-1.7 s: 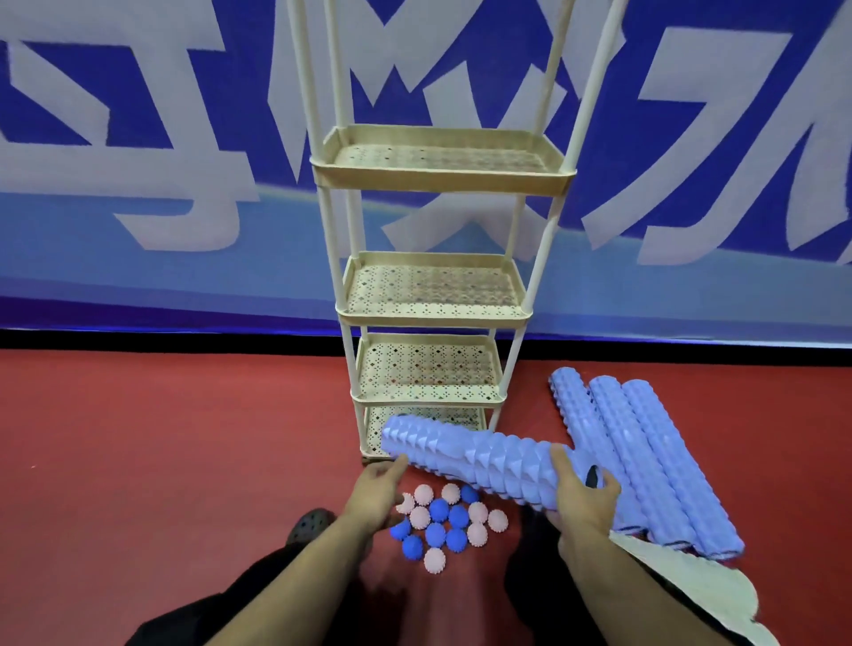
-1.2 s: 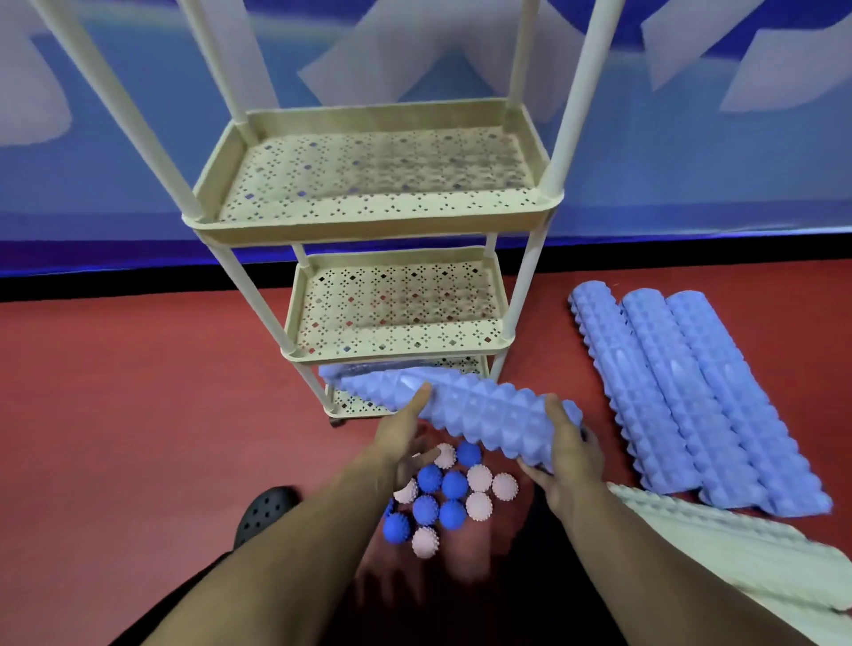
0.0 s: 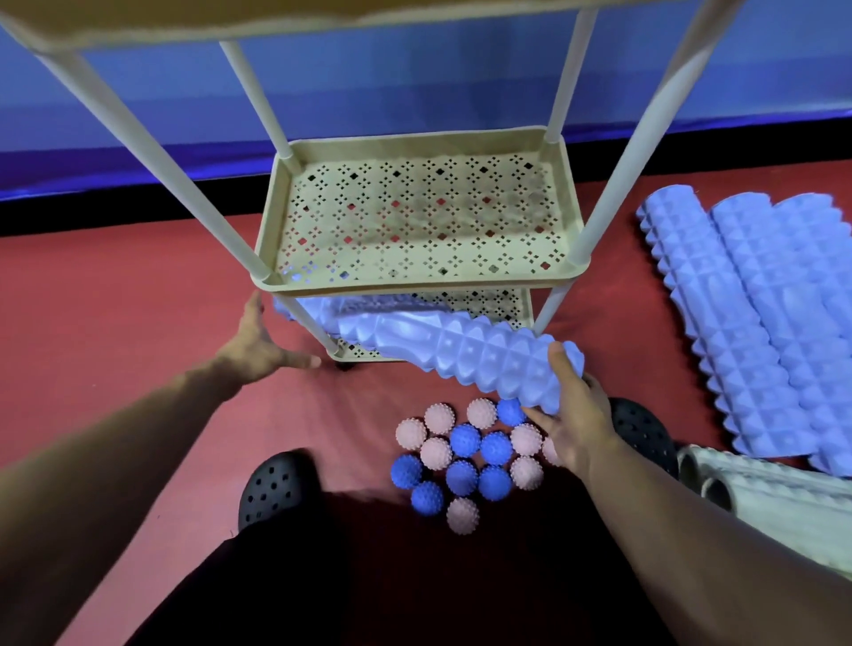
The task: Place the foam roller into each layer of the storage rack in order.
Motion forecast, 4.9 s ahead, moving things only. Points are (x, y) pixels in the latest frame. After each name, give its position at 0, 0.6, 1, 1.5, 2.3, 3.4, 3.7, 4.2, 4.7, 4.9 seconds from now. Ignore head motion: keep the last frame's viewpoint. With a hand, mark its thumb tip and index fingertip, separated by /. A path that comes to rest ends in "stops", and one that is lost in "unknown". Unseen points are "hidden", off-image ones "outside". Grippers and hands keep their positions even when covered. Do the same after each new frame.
blue foam roller: (426, 340) (407, 334) (390, 327) (379, 323) (372, 320) (355, 304) (370, 303) (411, 311) (424, 324) (424, 326)
left hand: (321, 366)/(265, 294) (316, 358)/(280, 270) (297, 347)/(265, 251) (290, 339)/(243, 236) (277, 328)/(241, 237) (263, 321)/(212, 238) (282, 331)/(223, 250) (320, 327)/(269, 287) (333, 348)/(281, 323) (337, 351)/(281, 324)
right hand: (550, 345)/(538, 355) (505, 370)/(580, 341) (469, 382)/(512, 350) (471, 360)/(545, 331) (465, 363)/(507, 337) (478, 347)/(472, 327) (471, 340)/(483, 302) (505, 325)/(537, 301) (530, 327)/(549, 309) (526, 329)/(548, 311)

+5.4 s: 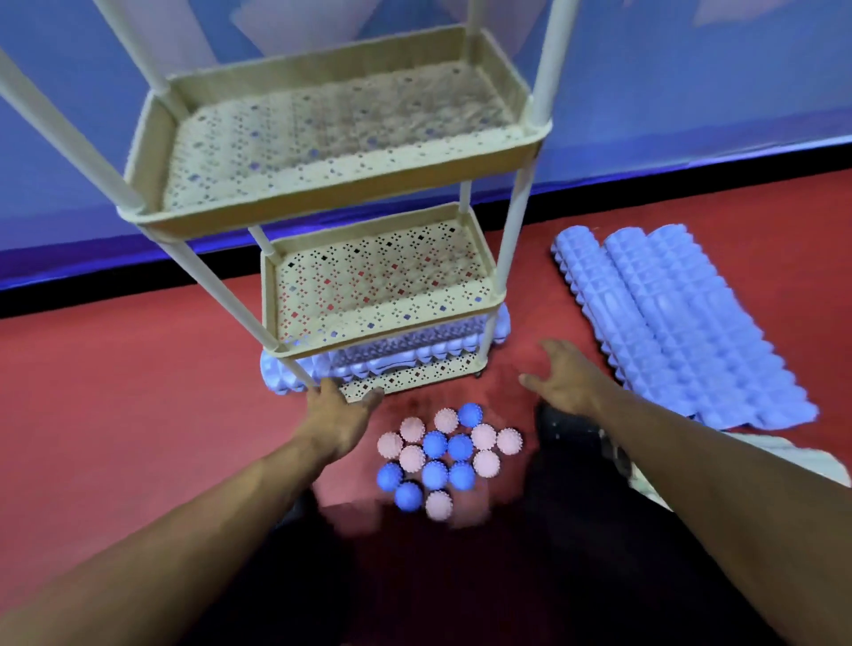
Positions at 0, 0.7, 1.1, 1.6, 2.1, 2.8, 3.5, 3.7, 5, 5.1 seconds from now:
blue foam roller: (618, 317) (618, 317) (622, 319) (669, 290) (667, 309) (538, 296) (540, 308) (582, 326) outside outside
left hand: (379, 384)/(338, 375) (770, 417)/(713, 384) (637, 405)/(606, 381) (602, 382)/(565, 357) (586, 354)/(544, 329) (494, 377)/(477, 379) (467, 378)/(447, 373) (451, 378)/(426, 364) (356, 471)/(341, 460) (342, 455)/(366, 478)
right hand: (519, 375)/(544, 339) (676, 423)/(704, 401) (654, 394)/(685, 390) (717, 319)/(756, 321) (769, 326)/(765, 346) (500, 357)/(525, 369) (515, 365)/(556, 381) (563, 356)/(593, 383) (765, 497)/(743, 535) (776, 563)/(776, 554)

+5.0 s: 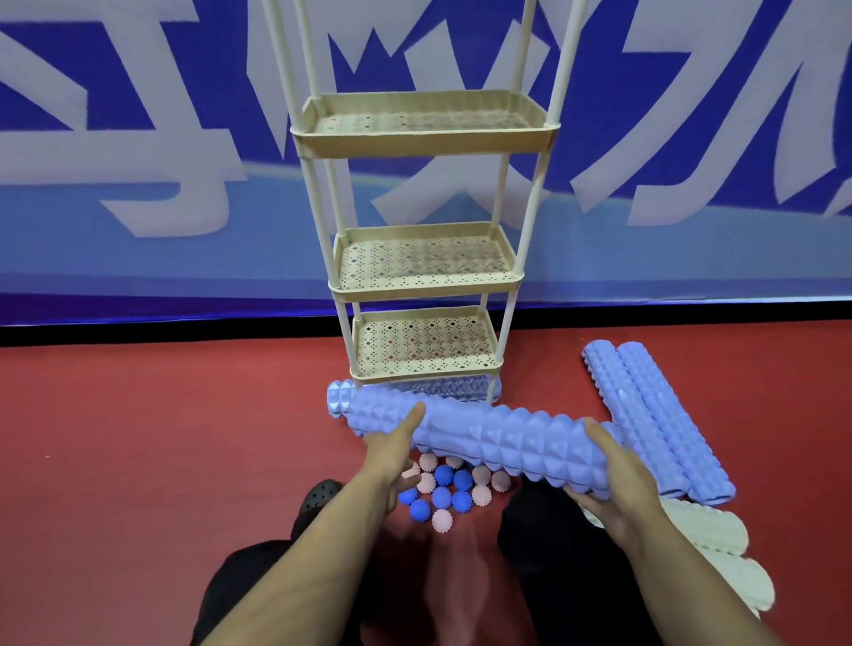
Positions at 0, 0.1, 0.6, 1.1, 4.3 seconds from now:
blue foam roller: (477, 434) (458, 430) (426, 422) (459, 413) hidden
left hand: (424, 399)/(402, 424) (417, 396)/(413, 436) (395, 389)/(401, 413) (427, 392)/(439, 411) (451, 380)/(443, 375)
right hand: (583, 424)/(584, 451) (571, 429)/(583, 442) (562, 419)/(571, 451) (465, 414)/(450, 417) unknown

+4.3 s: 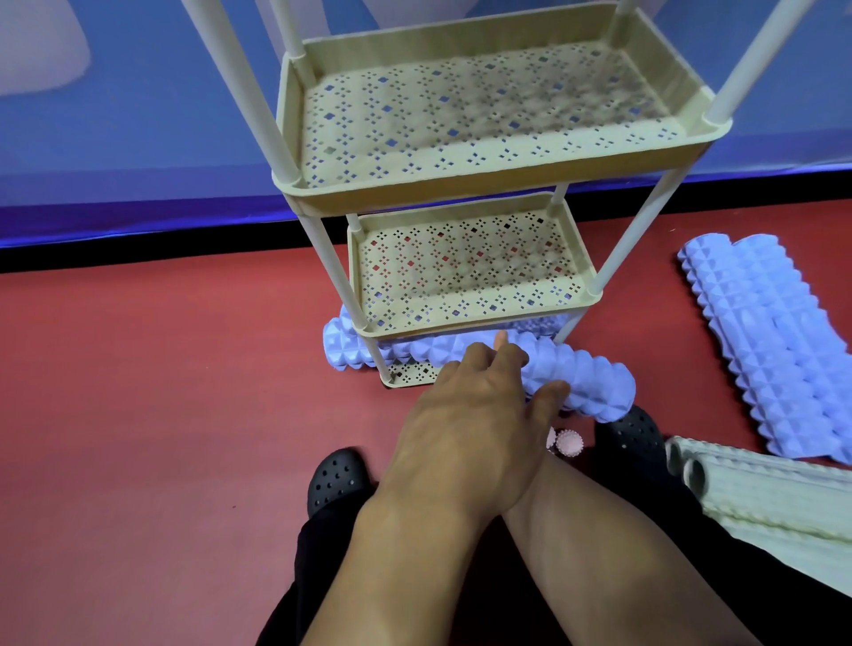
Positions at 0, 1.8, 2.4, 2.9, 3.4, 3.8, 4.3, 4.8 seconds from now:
blue foam roller: hidden hidden hidden hidden (430, 332) (443, 333) (443, 333) (470, 326)
left hand: (561, 384)/(529, 354) (549, 399)/(518, 373) (536, 401)/(505, 383) (514, 399)/(487, 372) (490, 403)/(467, 380) (405, 401)/(374, 373) (356, 370)/(287, 339) (392, 373)/(340, 338)

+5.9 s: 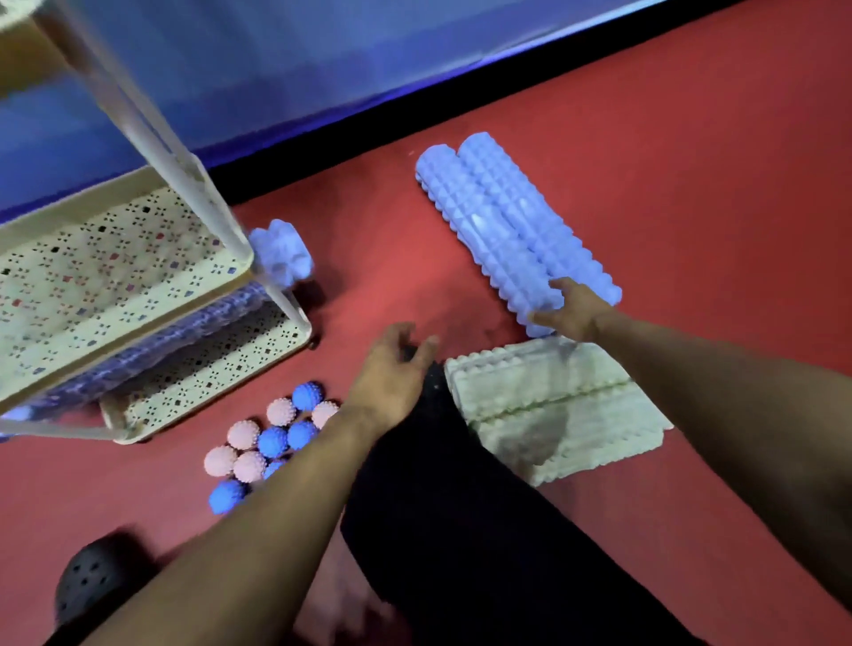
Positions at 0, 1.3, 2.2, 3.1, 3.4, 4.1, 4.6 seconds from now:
blue foam roller: (487, 240) (285, 38) outside outside (38, 317) outside outside
left hand: (436, 337)/(418, 328) outside/(65, 367) outside outside outside outside outside
right hand: (526, 317)/(555, 283) (201, 215)/(171, 243) outside outside/(70, 347) (20, 258)/(107, 273) outside/(61, 267) outside/(115, 276)

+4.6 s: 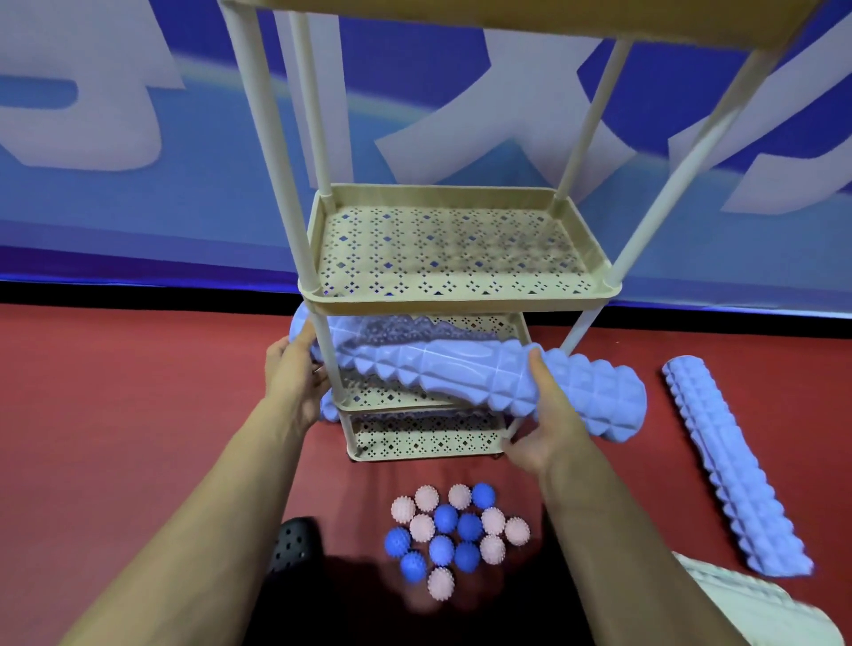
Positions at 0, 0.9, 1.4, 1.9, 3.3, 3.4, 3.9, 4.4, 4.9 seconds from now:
blue foam roller: (463, 369) (403, 351) (384, 349) (396, 342) (427, 339) (420, 333) stops
blue foam roller: (732, 461) (732, 461) (732, 461) (732, 461) (732, 461) (732, 461) (732, 461) (725, 447) (699, 449)
left hand: (324, 319)/(312, 344) (263, 272)/(254, 279) (237, 286)/(238, 293) (258, 322)/(256, 334) (310, 346)/(301, 337) (302, 356)/(290, 352) (735, 461)/(742, 462) outside/(833, 515) (799, 546)/(766, 525)
right hand: (519, 340)/(499, 378) (533, 361)/(564, 339) (535, 359)/(559, 344) (519, 357)/(545, 360) (525, 378)/(553, 359) (533, 377)/(559, 357) (728, 464)/(739, 446) (771, 551)/(802, 536) (721, 545)/(774, 544)

